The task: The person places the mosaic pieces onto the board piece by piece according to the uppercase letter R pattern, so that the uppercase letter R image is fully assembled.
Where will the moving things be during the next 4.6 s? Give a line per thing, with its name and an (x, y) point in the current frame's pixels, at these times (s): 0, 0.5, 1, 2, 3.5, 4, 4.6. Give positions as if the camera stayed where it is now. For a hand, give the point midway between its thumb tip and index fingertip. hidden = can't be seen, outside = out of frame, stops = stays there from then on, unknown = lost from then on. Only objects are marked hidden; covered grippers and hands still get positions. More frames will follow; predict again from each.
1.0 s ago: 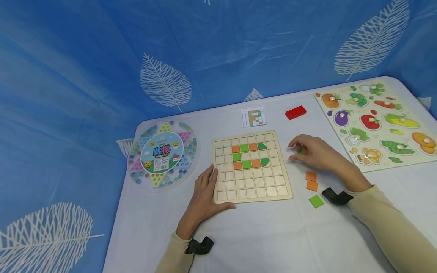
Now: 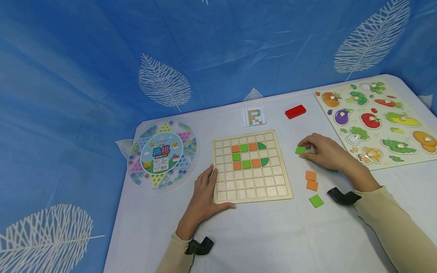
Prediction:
green square tile: (300, 150) (301, 151) (292, 150) (264, 153) stops
right hand: (303, 152) (304, 153) (294, 152) (264, 155) (306, 175) stops

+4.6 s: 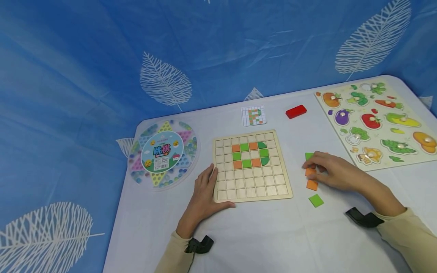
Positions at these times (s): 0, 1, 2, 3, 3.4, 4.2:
green square tile: (309, 155) (309, 155) (310, 154) (271, 161) (241, 173) (238, 173)
orange square tile: (312, 185) (308, 175) stops
right hand: (309, 177) (309, 179) (312, 157) (272, 164) (242, 176) (239, 177)

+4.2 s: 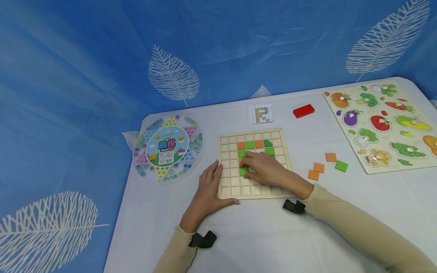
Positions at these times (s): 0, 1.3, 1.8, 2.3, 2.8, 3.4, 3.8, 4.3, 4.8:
orange square tile: (319, 168) (319, 167) (320, 167) (320, 166) (317, 165) (262, 170) (245, 180) stops
right hand: (244, 174) (318, 173) (319, 171) (321, 170) (318, 168) (263, 172) (245, 184) (246, 184) (261, 177)

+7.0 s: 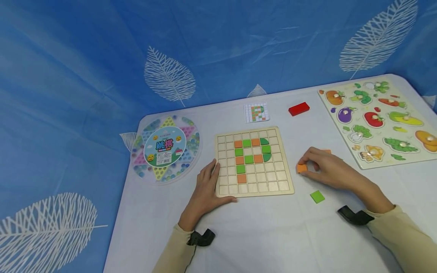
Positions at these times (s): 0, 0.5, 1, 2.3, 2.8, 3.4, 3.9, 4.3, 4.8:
orange square tile: (302, 168) (258, 167) (250, 167) stops
green square tile: (318, 196) (318, 196) (318, 196) (318, 196) (318, 196) (316, 192) (317, 192) (304, 184) (245, 184)
right hand: (303, 171) (259, 170) (251, 171) (289, 175) (312, 197) (316, 199) (316, 199) (302, 190) (248, 189)

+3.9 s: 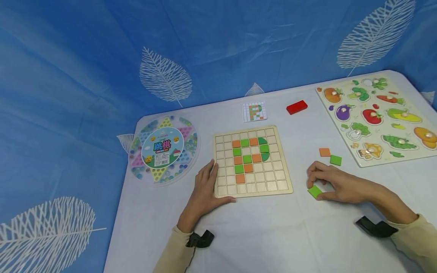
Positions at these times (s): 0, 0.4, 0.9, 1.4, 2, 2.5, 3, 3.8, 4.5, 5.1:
green square tile: (315, 191) (302, 183) (244, 184) (241, 185) stops
right hand: (314, 198) (301, 189) (246, 189) (242, 191) (248, 183) (255, 190) (249, 196) (312, 157) (323, 156) (329, 158)

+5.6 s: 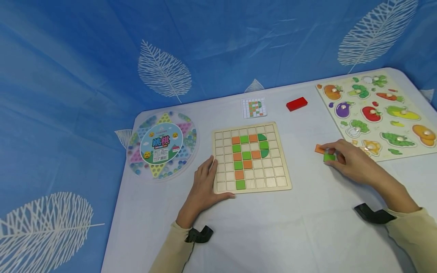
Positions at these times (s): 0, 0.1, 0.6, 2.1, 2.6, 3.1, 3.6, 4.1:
green square tile: (329, 158) (326, 158) (278, 166) (259, 172) stops
right hand: (326, 156) (323, 157) (275, 167) (256, 177) (274, 165) (316, 145) (321, 148) (321, 148)

